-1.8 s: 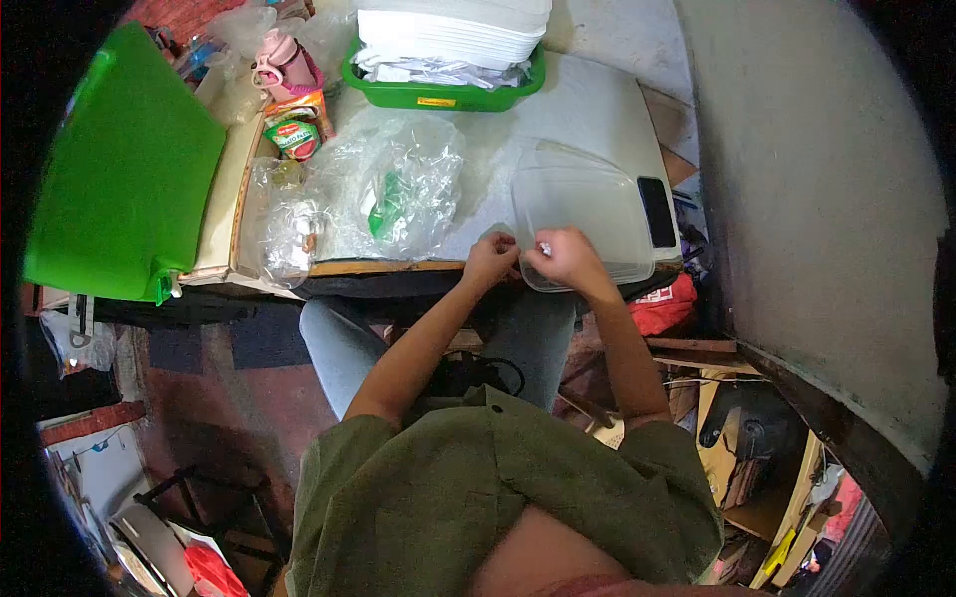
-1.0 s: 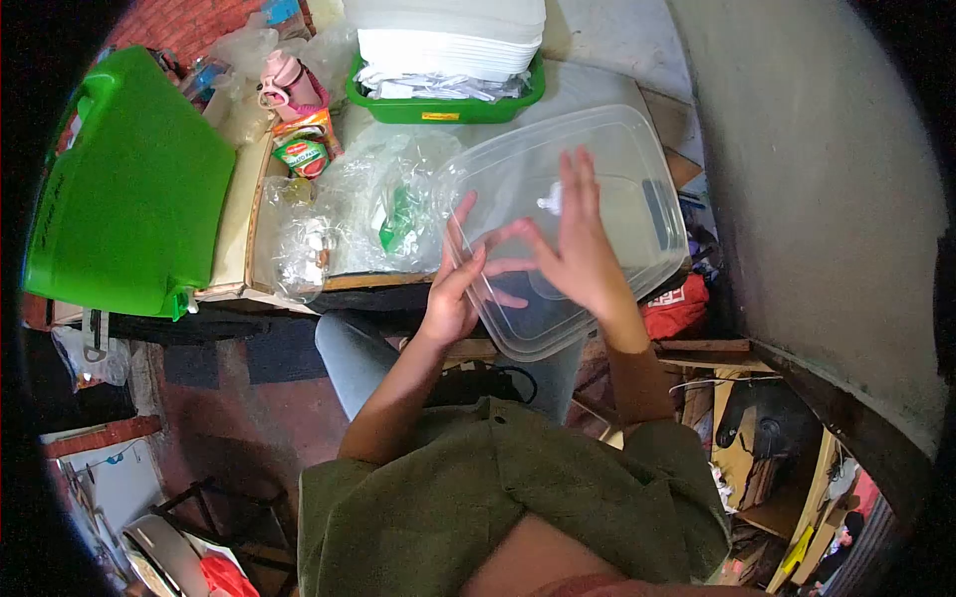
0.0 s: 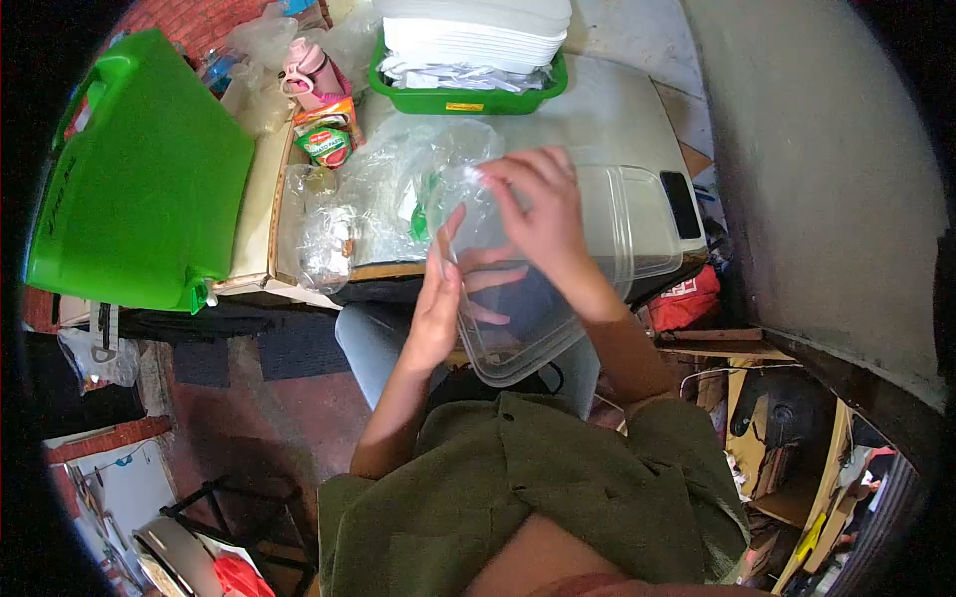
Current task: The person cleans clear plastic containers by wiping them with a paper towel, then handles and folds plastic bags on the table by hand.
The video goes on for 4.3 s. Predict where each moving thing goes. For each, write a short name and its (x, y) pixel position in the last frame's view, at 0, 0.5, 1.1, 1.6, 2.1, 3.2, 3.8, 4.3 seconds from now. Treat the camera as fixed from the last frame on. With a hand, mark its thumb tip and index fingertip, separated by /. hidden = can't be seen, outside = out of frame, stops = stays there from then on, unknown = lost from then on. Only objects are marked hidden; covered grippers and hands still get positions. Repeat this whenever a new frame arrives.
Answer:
clear plastic container lid: (530, 266) (487, 197) (507, 222) (499, 229) (462, 190) (490, 226) (504, 227) (500, 221)
crumpled white paper towel: (475, 176) (450, 312) (473, 340) (459, 298) (521, 260) (467, 134) (472, 201) (566, 156)
left hand: (452, 260)/(459, 211) (350, 235)/(394, 202) (382, 235)/(422, 217) (369, 232)/(413, 216) (334, 239)/(370, 209) (371, 243)/(410, 237) (399, 237)/(432, 233) (386, 253)/(431, 240)
right hand: (495, 185)/(486, 166) (468, 337)/(454, 326) (491, 361)/(480, 352) (486, 320)/(470, 309) (537, 270)/(531, 260) (474, 147)/(474, 137) (490, 206)/(491, 197) (564, 173)/(570, 166)

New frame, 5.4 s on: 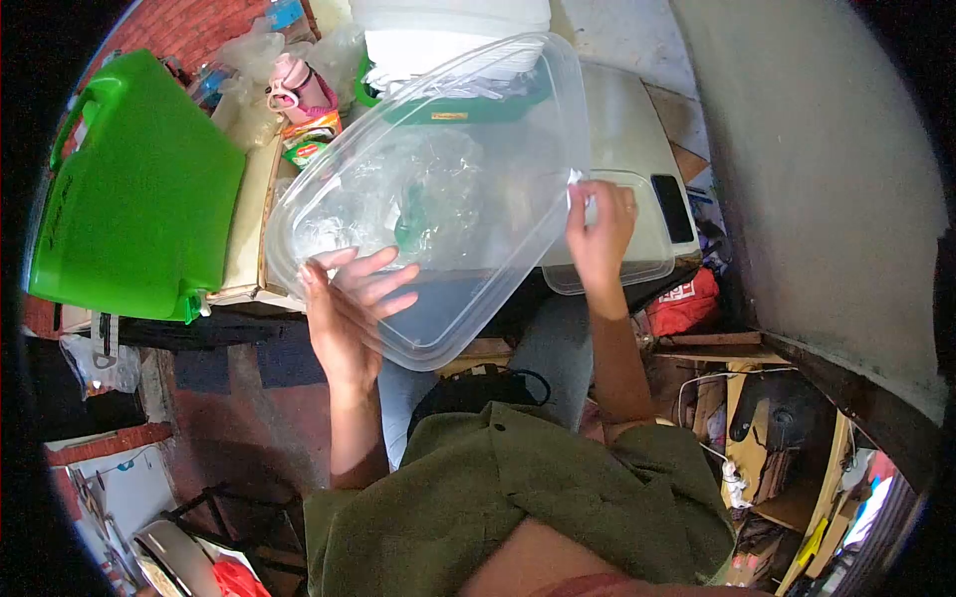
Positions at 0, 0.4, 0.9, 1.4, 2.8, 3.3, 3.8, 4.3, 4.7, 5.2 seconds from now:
clear plastic container lid: (436, 201) (463, 196) (458, 204) (501, 201) (424, 250) (459, 271) (448, 265) (439, 249) (397, 222) (386, 208)
crumpled white paper towel: (575, 181) (412, 344) (634, 225) (656, 233) (361, 308) (395, 143) (430, 130) (435, 215) (462, 348) (487, 293)
left hand: (301, 269)/(350, 248) (314, 261)/(358, 241) (313, 270)/(352, 252) (396, 266)/(335, 234) (287, 237)/(299, 162) (332, 244)/(356, 168) (308, 251)/(334, 169) (285, 252)/(304, 169) (250, 240)/(265, 162) (244, 238)/(252, 165)
right hand: (576, 194)/(580, 189) (430, 356)/(425, 348) (654, 210)/(649, 203) (643, 223)/(639, 195) (394, 324)/(366, 301) (419, 160)/(404, 139) (456, 155)/(442, 136) (479, 231)/(454, 212) (488, 361)/(470, 343) (517, 304)/(497, 293)

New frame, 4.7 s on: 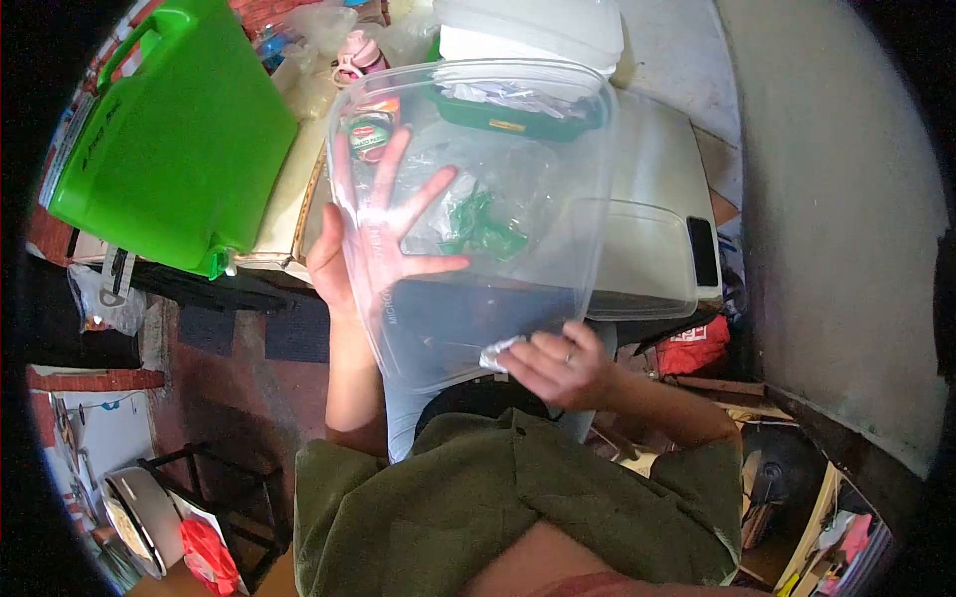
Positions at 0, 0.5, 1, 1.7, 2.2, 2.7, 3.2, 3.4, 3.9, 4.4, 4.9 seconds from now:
clear plastic container lid: (471, 221) (459, 205) (481, 214) (513, 229) (518, 276) (466, 201) (476, 227) (488, 240) (519, 274) (525, 282) (519, 259)
crumpled white paper towel: (499, 354) (530, 305) (609, 181) (481, 350) (475, 165) (484, 333) (612, 268) (623, 240) (642, 168) (452, 231) (438, 319)
right hand: (522, 370)/(508, 350) (557, 320)/(541, 306) (631, 204)/(620, 184) (496, 360)/(486, 346) (508, 188)/(488, 151) (499, 364)/(479, 336) (607, 274)/(616, 267) (615, 245)/(619, 241) (644, 174)/(651, 167) (490, 249)/(455, 239) (463, 368)/(445, 333)

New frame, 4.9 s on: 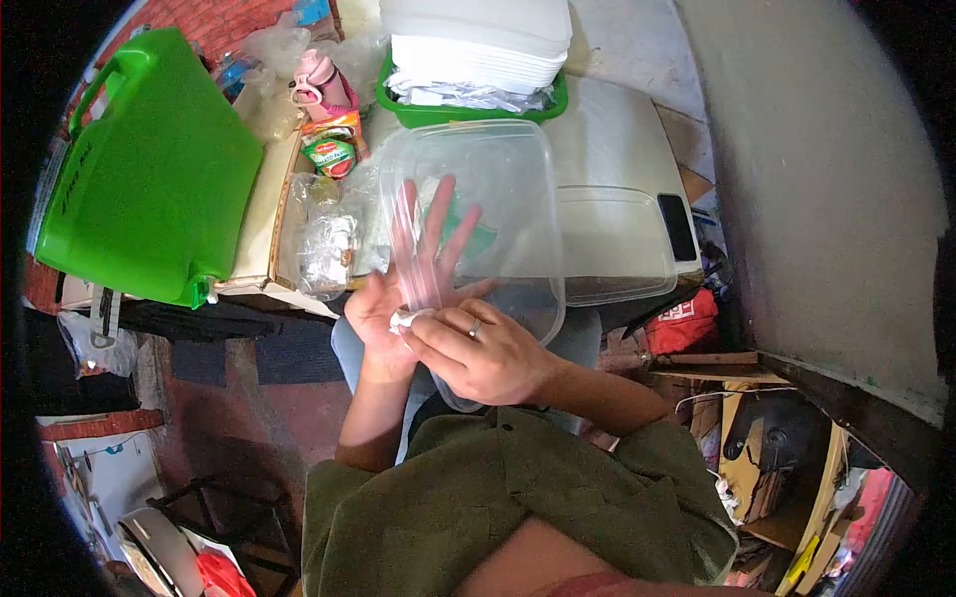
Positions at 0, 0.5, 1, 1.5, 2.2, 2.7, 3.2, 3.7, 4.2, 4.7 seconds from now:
clear plastic container lid: (475, 251) (401, 209) (447, 209) (452, 217) (494, 268) (400, 237) (217, 386) (256, 400) (279, 384) (286, 376)
crumpled white paper towel: (406, 319) (482, 350) (615, 256) (598, 215) (516, 143) (417, 311) (367, 227) (343, 190) (326, 286) (346, 278)
clear plastic bag of used white tissues: (327, 249) (327, 249) (327, 249) (327, 249) (327, 249) (327, 249) (327, 249) (290, 203) (308, 251) (317, 250)
left hand: (368, 273)/(404, 179) (298, 239)/(256, 190) (309, 255)/(271, 198) (345, 271)/(297, 198) (455, 314)/(448, 217) (370, 345)/(308, 250) (215, 472)/(184, 441) (248, 436)/(237, 418) (299, 384)/(290, 304) (300, 355)/(284, 296)
right hand: (437, 365)/(414, 333) (499, 375)/(487, 366) (620, 267)/(626, 256) (615, 231)/(613, 226) (545, 155)/(547, 138) (450, 318)/(448, 321) (352, 203)/(358, 208) (311, 170)/(309, 174) (309, 297)/(306, 294) (330, 287)/(311, 290)

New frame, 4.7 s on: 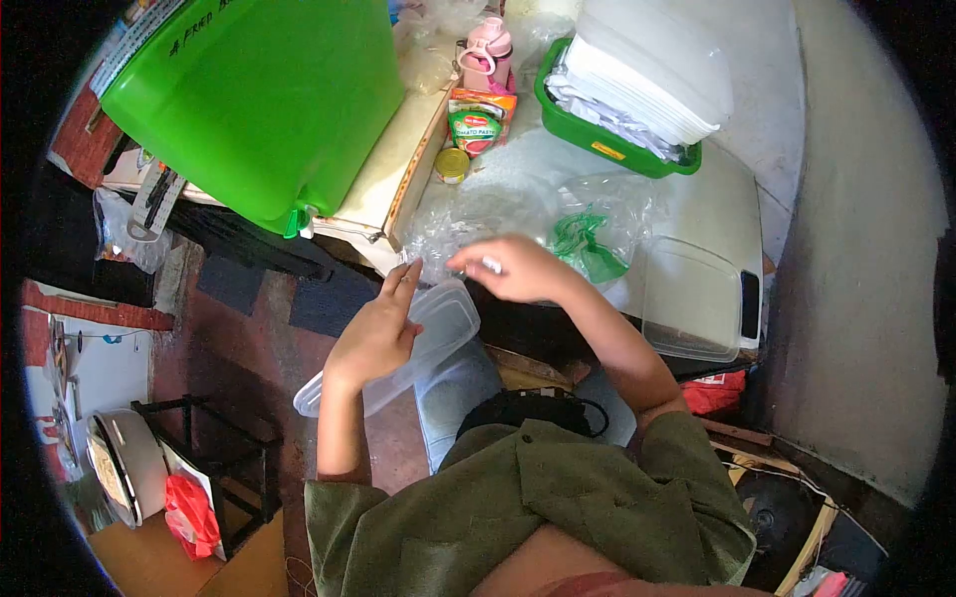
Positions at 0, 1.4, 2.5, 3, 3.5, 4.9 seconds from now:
clear plastic container lid: (391, 348) (401, 334) (402, 338) (400, 334) (399, 348) (555, 216)
crumpled white paper towel: (491, 266) hidden (459, 217) (446, 212) hidden hidden
clear plastic bag of used white tissues: (471, 227) (469, 219) (457, 243) (456, 221) (441, 234) (461, 205)
left hand: (413, 328)/(418, 262) (431, 316)/(464, 258) (424, 304)/(423, 232) (427, 303)/(422, 231) (423, 299)/(428, 231) (429, 263)/(362, 202)
right hand: (470, 270)/(448, 265) (504, 201)/(503, 207) (449, 241)/(448, 226) (435, 227)/(438, 215) (466, 275)/(435, 226) (659, 311)/(666, 286)

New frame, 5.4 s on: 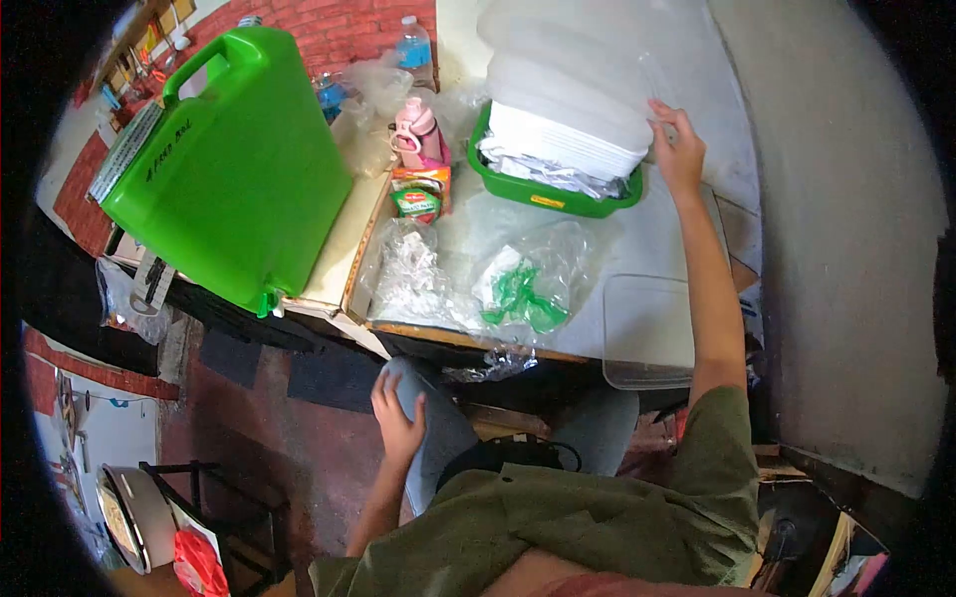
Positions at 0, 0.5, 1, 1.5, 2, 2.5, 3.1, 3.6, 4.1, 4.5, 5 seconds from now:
clear plastic container lid: (575, 67) (569, 88) (568, 92) (573, 101) stops
clear plastic container lid: (665, 331) (665, 331) (665, 331) (665, 331) (667, 322) (528, 283) (343, 279) (330, 291) (316, 299) (321, 301) (325, 301)
clear plastic bag with green print: (527, 284) (527, 284) (527, 284) (527, 284) (527, 284) (527, 284) (514, 288) (493, 291) (489, 283) (494, 298) (495, 300)
left hand: (420, 397)/(398, 376) (424, 419)/(408, 401) (425, 418)/(411, 401) (425, 418)/(412, 401) (458, 401)/(455, 387) (468, 366)/(465, 336) (324, 394)/(301, 365) (319, 403)/(298, 373) (311, 408)/(289, 383) (314, 406)/(294, 383) (316, 403)/(298, 380)
right hand: (655, 123)/(657, 114) (633, 129)/(637, 117) (611, 129)/(628, 128) (620, 285)/(637, 291) (623, 363)/(629, 365) (530, 447)/(554, 417) (528, 281)/(529, 276) (511, 292)/(507, 283) (509, 274)/(513, 265) (497, 293)/(499, 284) (499, 293)/(502, 279)

